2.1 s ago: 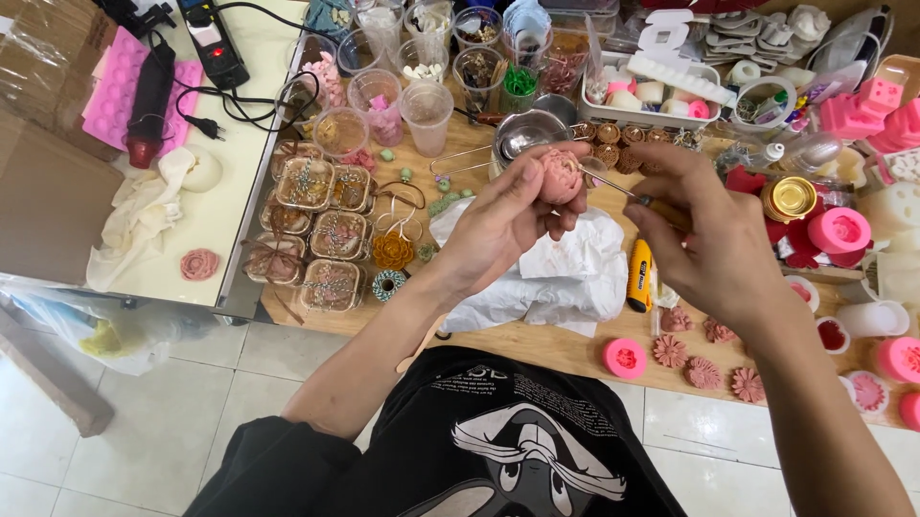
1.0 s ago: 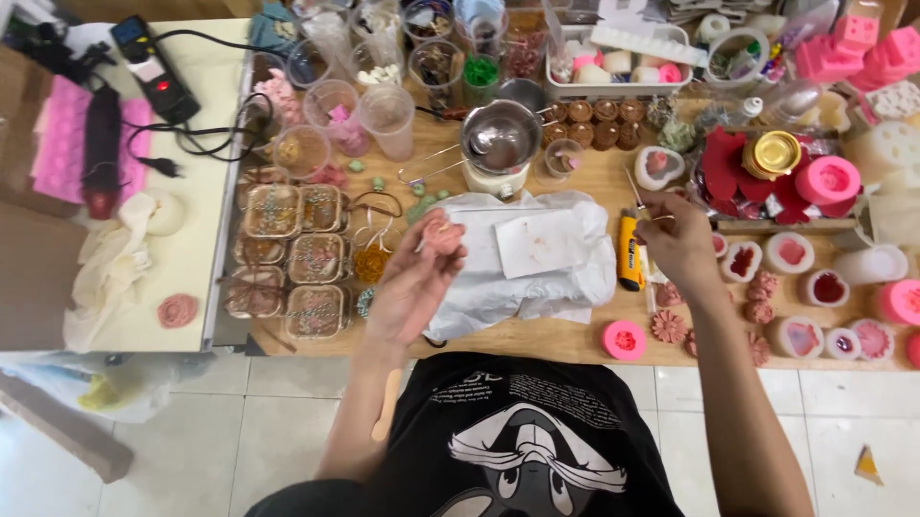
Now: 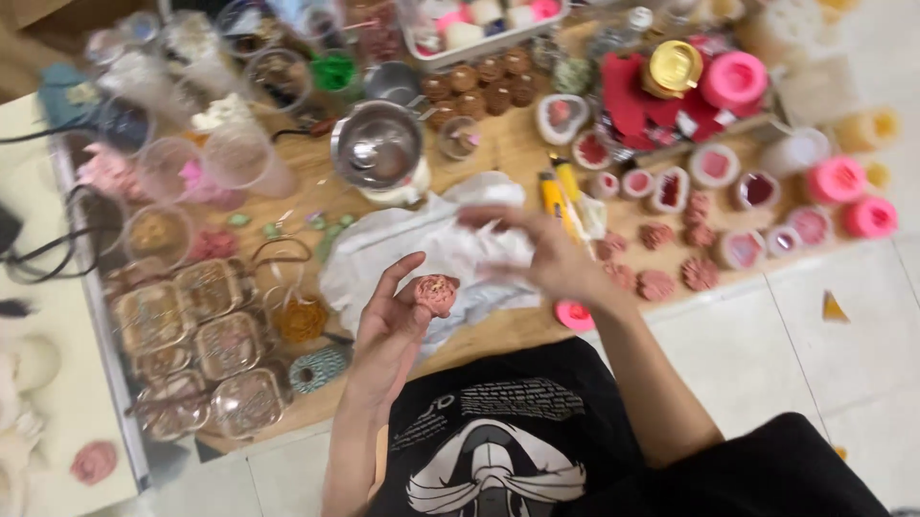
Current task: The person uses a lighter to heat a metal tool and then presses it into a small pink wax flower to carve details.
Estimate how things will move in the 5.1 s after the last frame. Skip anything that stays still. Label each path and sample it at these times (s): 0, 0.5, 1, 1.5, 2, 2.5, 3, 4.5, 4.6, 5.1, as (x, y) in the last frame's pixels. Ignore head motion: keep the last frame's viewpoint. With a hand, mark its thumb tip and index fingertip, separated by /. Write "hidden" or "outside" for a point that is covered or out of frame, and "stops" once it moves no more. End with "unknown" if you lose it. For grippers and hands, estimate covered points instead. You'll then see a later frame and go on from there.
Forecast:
small pink wax rose: (436, 294) (651, 298) (644, 263) (638, 238) (634, 218) stops
small pink wax rose: (700, 234) (700, 234) (700, 234) (700, 234) (700, 234) (700, 234) (700, 234) (434, 269) (430, 274) (442, 265)
left hand: (428, 312)/(426, 255) (581, 325)/(577, 282) (541, 321)/(549, 306) (553, 322)/(558, 312) (547, 328)/(553, 319) (473, 311)/(485, 300) (460, 317)/(473, 308) (429, 320)/(419, 291) (428, 320)/(418, 291) (441, 321)/(426, 322)
right hand: (486, 276)/(472, 219) (639, 315)/(648, 265) (618, 233)/(640, 214) (631, 222)/(643, 213) (678, 290)/(730, 285) (684, 291)/(741, 290) (681, 269)/(729, 270) (435, 279)/(426, 230) (435, 281)/(422, 235) (560, 211)/(563, 205)

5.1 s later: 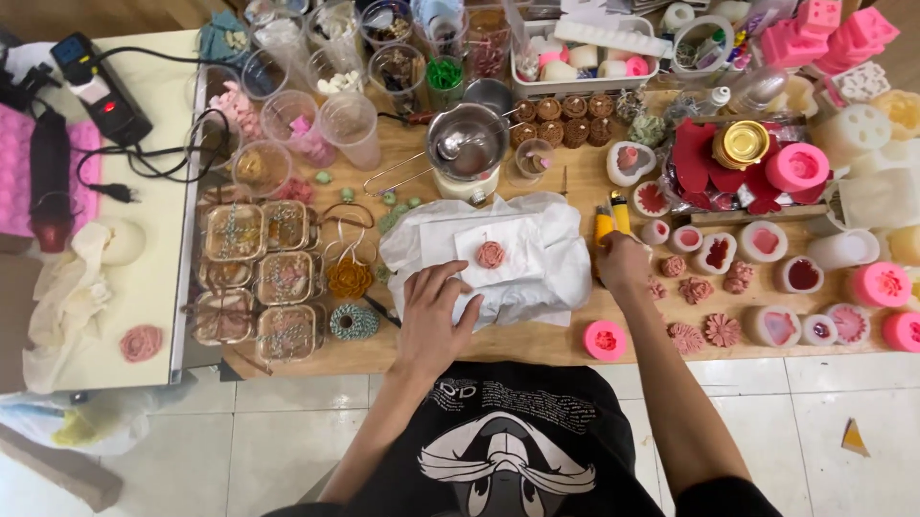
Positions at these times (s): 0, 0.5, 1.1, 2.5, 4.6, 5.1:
wooden-handled metal awl: (563, 190) (563, 190) (563, 190) hidden (416, 240) (438, 257)
dark red lighter: hidden hidden (571, 261) (657, 186) hidden hidden
left hand: (479, 301)/(465, 299) (478, 303)/(475, 287) (502, 311)/(503, 296) (455, 302)/(450, 291) (396, 263)/(405, 252) (391, 336)/(403, 319)
right hand: (603, 246)/(606, 241) (611, 218)/(620, 211) (573, 266)/(576, 265) (632, 177)/(636, 180) unknown

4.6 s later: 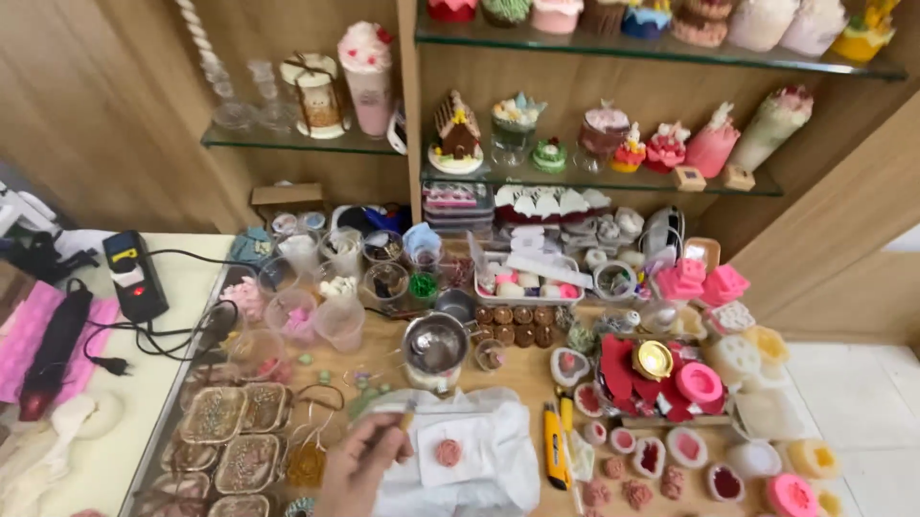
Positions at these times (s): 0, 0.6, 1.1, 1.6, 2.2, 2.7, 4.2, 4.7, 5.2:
wooden-handled metal awl: (407, 416) (429, 432) (437, 418) (419, 391) (402, 406) (419, 424) (406, 447) (419, 456) (428, 454)
dark red lighter: hidden hidden outside (528, 432) (489, 469) outside outside outside outside
left hand: (396, 438)/(404, 427) (387, 513)/(400, 495) (404, 498)/(416, 485) (381, 485)/(392, 464) outside/(364, 502) outside outside outside outside

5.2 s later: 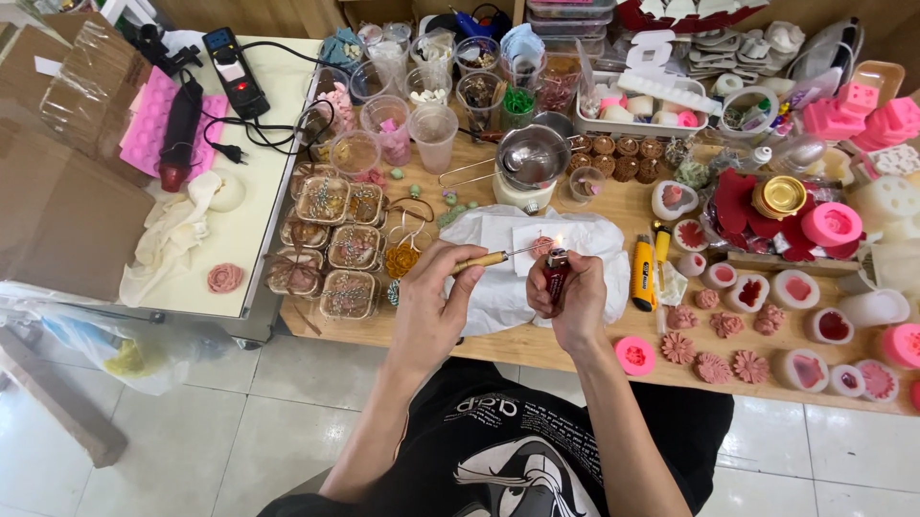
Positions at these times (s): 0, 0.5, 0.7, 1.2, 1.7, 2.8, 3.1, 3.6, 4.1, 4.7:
wooden-handled metal awl: (502, 256) (504, 257) (503, 256) (503, 257) (505, 255) (517, 239) (502, 230) (508, 231) (536, 239) (561, 274)
dark red lighter: (556, 274) (553, 276) (556, 276) (559, 275) (559, 274) (563, 266) (639, 284) (604, 266) (602, 257) (602, 257)
left hand: (481, 269)/(482, 252) (483, 269)/(485, 251) (481, 270)/(483, 252) (480, 271)/(482, 252) (482, 269)/(485, 252) (496, 251)/(497, 234) (483, 241)/(487, 232) (490, 248)/(494, 239) (521, 261)/(525, 255) (555, 278)/(544, 248)
right hand: (575, 251)/(547, 286) (570, 252)/(545, 286) (575, 251)/(549, 285) (579, 251)/(550, 284) (581, 249)/(549, 279) (591, 254)/(550, 273) (636, 294)/(626, 295) (610, 279)/(611, 269) (617, 274)/(623, 258) (566, 279)/(565, 256)

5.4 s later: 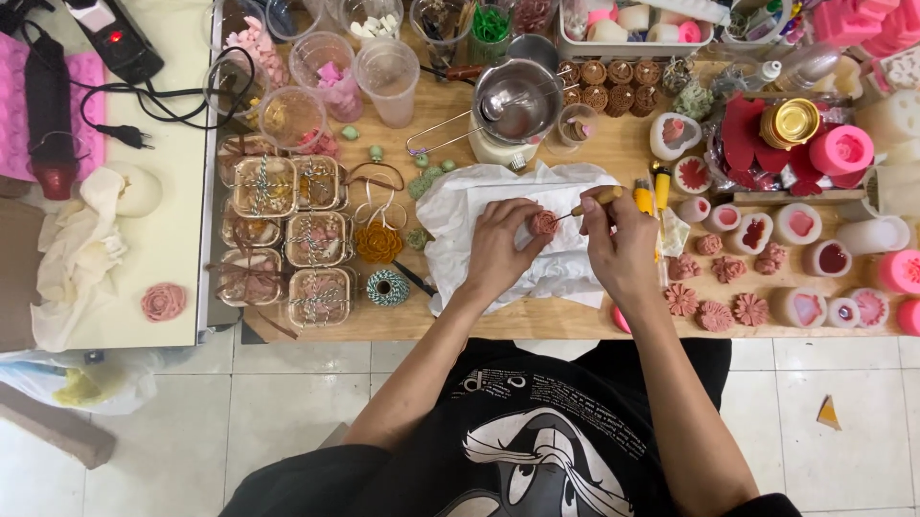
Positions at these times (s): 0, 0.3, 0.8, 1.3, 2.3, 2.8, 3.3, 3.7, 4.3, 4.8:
small pink wax rose: (543, 224) (544, 222) (545, 222) (544, 221) (544, 221) (544, 220) (545, 222) (542, 214) (541, 190) (544, 193)
wooden-handled metal awl: (578, 210) (576, 208) (570, 209) (569, 207) (567, 203) (567, 209) (568, 208) (617, 203) (608, 225) (610, 223)
left hand: (548, 238)/(539, 210) (549, 238)/(540, 209) (548, 238)/(541, 209) (549, 236)/(541, 209) (548, 234)/(540, 208) (548, 237)/(541, 209) (547, 240)/(541, 210) (549, 230)/(540, 199) (515, 189)/(544, 184) (519, 191)/(547, 189)
right hand: (586, 198)/(586, 201) (585, 197)/(586, 199) (573, 202)/(575, 203) (565, 204)/(569, 206) (561, 202)/(565, 202) (564, 202)/(569, 204) (560, 204)/(567, 204) (627, 198)/(626, 199) (631, 229)/(634, 222) (632, 228)/(633, 223)

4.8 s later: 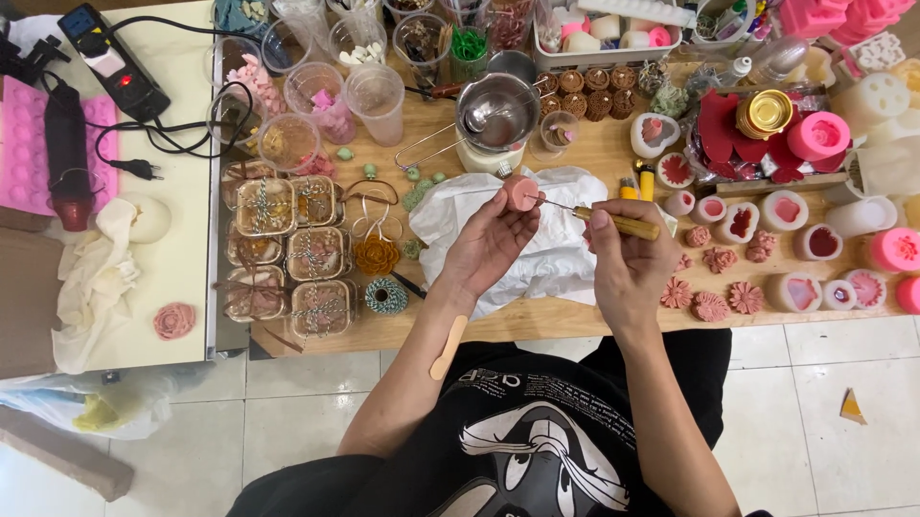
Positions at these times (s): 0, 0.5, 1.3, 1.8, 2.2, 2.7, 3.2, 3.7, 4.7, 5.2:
small pink wax rose: (522, 192) (526, 199) (523, 203) (522, 201) (524, 202) (522, 200) (506, 195) (505, 206) (499, 203) (497, 201)
wooden-handled metal awl: (578, 211) (569, 215) (564, 208) (559, 207) (559, 207) (568, 207) (598, 199) (568, 129) stops
left hand: (498, 192)/(525, 190) (505, 198)/(529, 195) (504, 201)/(524, 194) (505, 201)/(524, 195) (506, 203)/(526, 195) (507, 202)/(524, 197) (488, 195)/(510, 189) (490, 203)/(511, 206) (485, 201)/(504, 199) (482, 201)/(502, 198)
right hand: (598, 214)/(600, 210) (583, 216)/(584, 213) (581, 200)/(578, 206) (578, 202)/(573, 206) (576, 202)/(571, 204) (590, 200)/(585, 202) (630, 190)/(619, 192) (573, 123)/(569, 123) (594, 138)/(592, 138) (591, 144)/(589, 134)

